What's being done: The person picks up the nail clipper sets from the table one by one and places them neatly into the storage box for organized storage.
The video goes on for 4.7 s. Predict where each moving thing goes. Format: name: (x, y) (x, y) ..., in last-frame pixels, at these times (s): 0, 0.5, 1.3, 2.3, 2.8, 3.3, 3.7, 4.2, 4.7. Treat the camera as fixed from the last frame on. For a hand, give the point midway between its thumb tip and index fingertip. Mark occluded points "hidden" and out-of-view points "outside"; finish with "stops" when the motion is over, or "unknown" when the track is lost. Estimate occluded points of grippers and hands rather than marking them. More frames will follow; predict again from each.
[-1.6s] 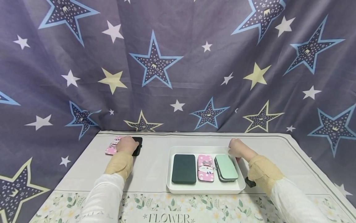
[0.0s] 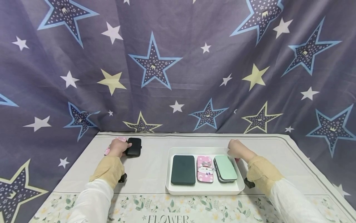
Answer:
black nail clipper case: (133, 147) (134, 144) (144, 135) (164, 130) (174, 132) (184, 137) (192, 145) (200, 153) (206, 160)
left hand: (125, 144) (127, 142) (136, 133) (156, 127) (166, 129) (176, 134) (185, 142) (192, 149) (197, 155)

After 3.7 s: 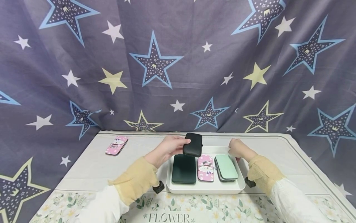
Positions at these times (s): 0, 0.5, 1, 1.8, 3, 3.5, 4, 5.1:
black nail clipper case: (193, 144) (200, 152) (206, 159) (207, 164) (207, 167) stops
left hand: (185, 141) (192, 148) (198, 154) (199, 160) (198, 163) (197, 162) (196, 161) (198, 140)

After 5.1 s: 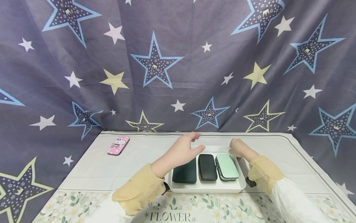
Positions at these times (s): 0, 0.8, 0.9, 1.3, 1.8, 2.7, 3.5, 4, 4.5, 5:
left hand: (198, 139) (174, 123) (169, 122) (148, 114) (126, 118) (113, 138) (112, 145) stops

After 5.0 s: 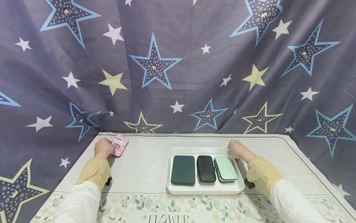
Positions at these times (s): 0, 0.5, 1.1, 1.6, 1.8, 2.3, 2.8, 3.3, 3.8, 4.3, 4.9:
pink cartoon nail clipper case: (119, 146) (119, 145) (125, 138) (135, 132) (139, 130) (147, 130) (155, 131) (166, 140) (177, 150) (184, 159) (185, 164)
left hand: (109, 145) (111, 144) (119, 138) (129, 133) (132, 131) (139, 129) (146, 130) (156, 138) (167, 148) (175, 156) (177, 161)

